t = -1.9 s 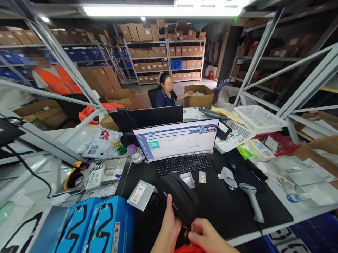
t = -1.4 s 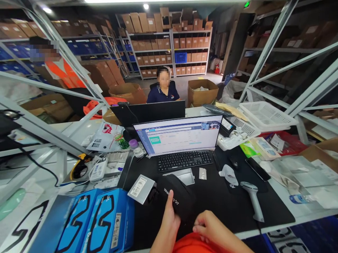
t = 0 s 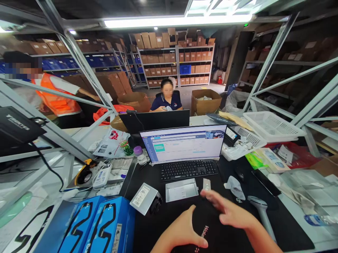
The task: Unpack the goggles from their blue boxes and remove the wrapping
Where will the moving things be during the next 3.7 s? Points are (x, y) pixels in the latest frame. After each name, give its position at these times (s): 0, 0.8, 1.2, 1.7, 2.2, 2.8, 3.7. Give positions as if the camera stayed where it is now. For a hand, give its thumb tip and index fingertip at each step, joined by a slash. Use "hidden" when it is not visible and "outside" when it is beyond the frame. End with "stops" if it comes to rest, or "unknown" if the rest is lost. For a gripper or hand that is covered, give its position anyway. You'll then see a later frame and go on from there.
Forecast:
black zippered goggle case: (206, 226) (201, 198) (185, 210) stops
silver inner box tray: (182, 190) (180, 201) (181, 210) (183, 210) (185, 208) (186, 208) (185, 212)
left hand: (208, 250)/(206, 210) (179, 216)/(182, 219) (172, 229)/(176, 227) (171, 227)/(175, 226) (172, 227)/(175, 221) (173, 231)/(178, 213) (156, 198)/(142, 183)
right hand: (213, 218)/(203, 192) (208, 196)/(211, 178) (193, 208)/(199, 194) (198, 210)/(201, 212) (207, 216)/(202, 206) (207, 216)/(199, 210) (206, 220)/(194, 198)

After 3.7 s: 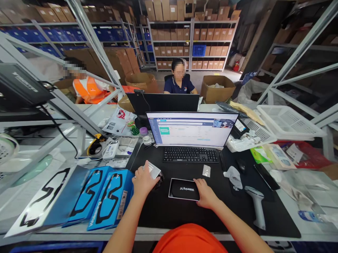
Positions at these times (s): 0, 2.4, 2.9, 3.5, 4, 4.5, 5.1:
silver box sleeve with goggle print: (153, 173) (172, 190) (175, 193) stops
left hand: (158, 175)/(146, 161) (161, 186)/(161, 183) (146, 183)/(147, 185) (163, 187)/(161, 183) (164, 187)/(163, 184) (164, 188)/(165, 185) (165, 181)/(161, 179)
right hand: (202, 200)/(193, 181) (238, 167)/(242, 163) (237, 164)/(240, 160) stops

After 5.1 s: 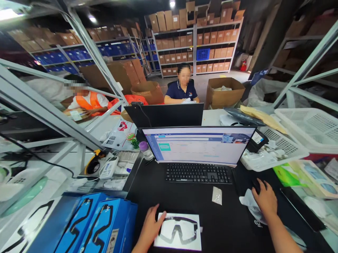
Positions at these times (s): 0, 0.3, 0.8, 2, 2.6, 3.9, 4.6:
left hand: (165, 212)/(162, 207) (173, 189)/(175, 182) (175, 188)/(179, 178) (176, 186)/(180, 176) stops
right hand: (254, 186)/(258, 179) (245, 183)/(246, 178) (186, 183)/(183, 177) (193, 177)/(193, 171) (188, 179)/(186, 172) (188, 183)/(185, 178) (188, 183)/(185, 178)

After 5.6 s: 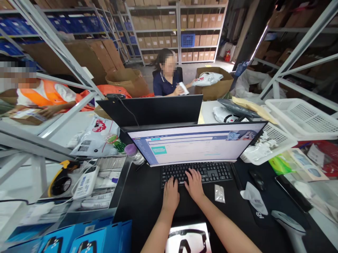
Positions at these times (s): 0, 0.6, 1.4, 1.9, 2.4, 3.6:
left hand: (173, 192)/(177, 180) (174, 192)/(177, 180) (174, 193)/(177, 180) (173, 196)/(173, 182) (174, 235)/(180, 219) (180, 236)/(188, 219)
right hand: (186, 180)/(184, 173) (188, 179)/(186, 171) (205, 182)/(201, 178) (254, 183)/(258, 177) (253, 179)/(257, 173) (253, 178)/(258, 172)

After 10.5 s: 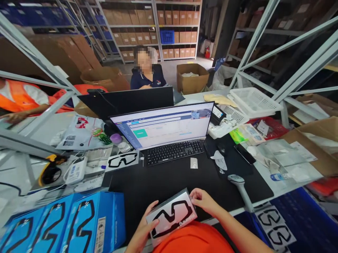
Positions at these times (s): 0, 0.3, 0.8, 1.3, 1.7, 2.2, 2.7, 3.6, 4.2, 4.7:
silver box sleeve with goggle print: (171, 215) (172, 216) (171, 215) (176, 207) (173, 205) (142, 208) (141, 197) (147, 206) (146, 207) (139, 213)
silver inner box tray: hidden hidden hidden hidden (203, 187) (198, 187) (196, 188) (191, 200) (188, 211) (188, 203)
left hand: (157, 218)/(157, 201) (159, 217)/(157, 203) (159, 213)/(156, 203) (164, 204)/(159, 198) (161, 202)/(157, 199) (137, 201)/(122, 196) (143, 207)/(125, 197) (135, 218)/(148, 186) (141, 226)/(140, 191) (128, 232)/(142, 190)
right hand: (190, 202)/(190, 198) (188, 200)/(192, 200) (186, 202)/(191, 202) (195, 193)/(195, 193) (214, 181)/(214, 182) (218, 191)/(207, 169) (211, 193)/(204, 176) (208, 204)/(198, 201) (199, 214)/(195, 199) (197, 214)/(192, 216)

